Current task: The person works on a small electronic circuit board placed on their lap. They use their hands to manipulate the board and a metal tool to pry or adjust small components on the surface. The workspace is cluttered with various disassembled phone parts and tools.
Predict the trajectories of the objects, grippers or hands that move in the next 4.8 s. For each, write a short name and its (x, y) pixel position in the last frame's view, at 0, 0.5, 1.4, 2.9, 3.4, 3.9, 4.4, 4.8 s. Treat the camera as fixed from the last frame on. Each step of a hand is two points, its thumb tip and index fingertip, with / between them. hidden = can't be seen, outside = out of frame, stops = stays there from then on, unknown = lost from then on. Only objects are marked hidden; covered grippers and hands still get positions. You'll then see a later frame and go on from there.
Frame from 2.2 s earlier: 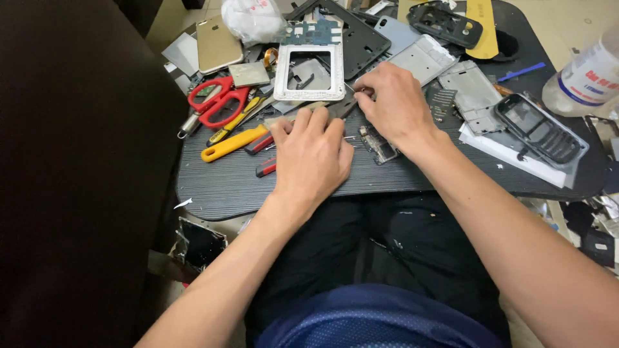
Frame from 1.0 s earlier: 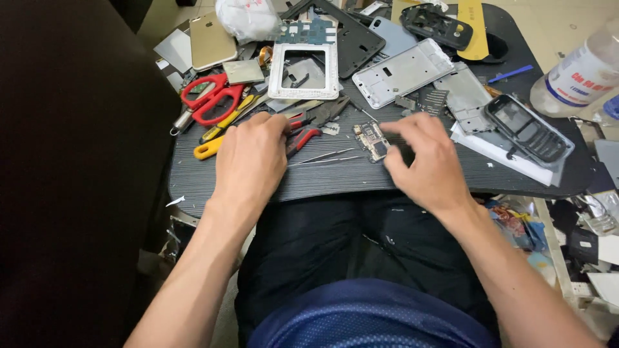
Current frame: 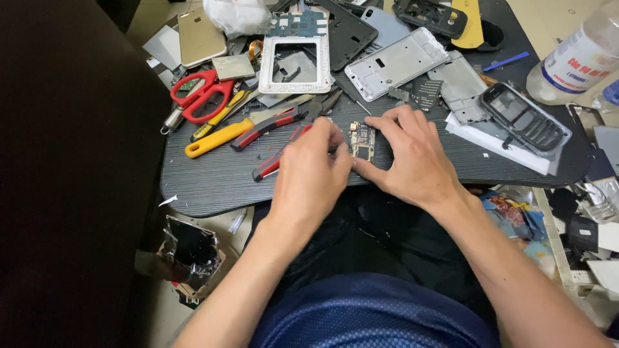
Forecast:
small circuit board: (363, 141) (364, 141) (363, 137) (363, 137) (363, 138) (363, 137) (366, 129) (364, 128)
left hand: (342, 149)/(338, 141) (354, 154)/(354, 152) (355, 162)/(355, 157) (356, 161)/(358, 158) (357, 157)/(358, 152) (357, 157)/(358, 151) (356, 140)/(364, 130) (359, 144)/(366, 138)
right hand: (352, 163)/(368, 122) (354, 161)/(368, 125) (354, 160)/(368, 124) (356, 162)/(369, 124) (354, 160)/(369, 124) (355, 164)/(369, 122) (359, 153)/(371, 115) (364, 149)/(374, 105)

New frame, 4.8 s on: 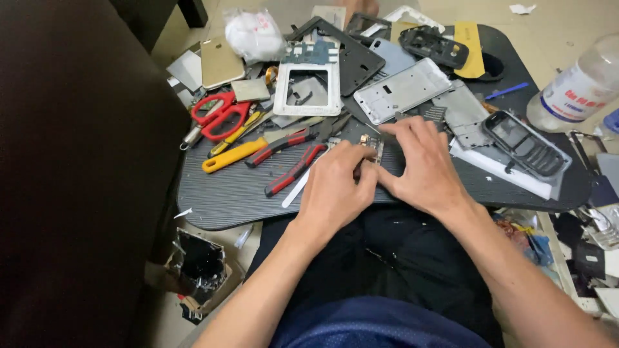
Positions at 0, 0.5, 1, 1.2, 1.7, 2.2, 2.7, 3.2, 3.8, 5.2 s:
left hand: (367, 164)/(374, 158) (366, 158)/(371, 150) (366, 160)/(369, 152) (361, 157)/(366, 147) (361, 158)/(365, 150) (359, 160)/(361, 151) (357, 169)/(358, 163) (358, 171)/(354, 164) stops
right hand: (371, 169)/(381, 128) (368, 163)/(375, 132) (367, 167)/(372, 133) (366, 168)/(372, 134) (364, 170)/(373, 133) (361, 177)/(372, 141) (358, 178)/(371, 143) (359, 181)/(369, 143) (361, 177)/(367, 142) (364, 180)/(367, 145)

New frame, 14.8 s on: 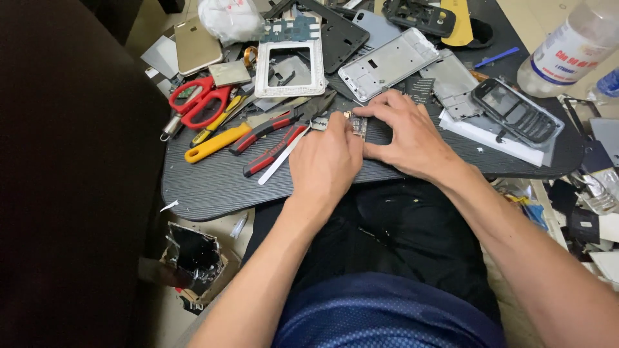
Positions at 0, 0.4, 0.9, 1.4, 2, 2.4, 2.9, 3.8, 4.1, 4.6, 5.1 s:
left hand: (348, 136)/(343, 133) (345, 135)/(344, 132) (346, 134)/(345, 129) (344, 129)/(338, 125) (351, 133)/(350, 128) stops
right hand: (352, 150)/(355, 112) (352, 148)/(360, 103) (353, 146)/(360, 107) (351, 144)/(359, 105) (364, 125)/(360, 99) (368, 122)/(375, 119) (376, 123)/(388, 129) (376, 126)/(385, 127) (378, 126)/(385, 127) (371, 125)/(366, 107) (373, 139)/(357, 110)

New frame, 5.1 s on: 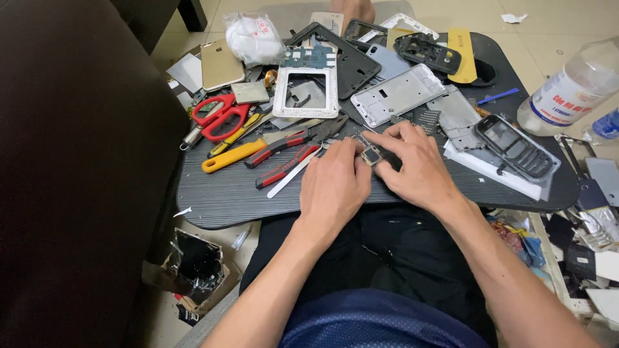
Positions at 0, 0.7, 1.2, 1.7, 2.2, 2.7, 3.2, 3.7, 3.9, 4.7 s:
right hand: (381, 164)/(367, 137) (363, 172)/(368, 136) stops

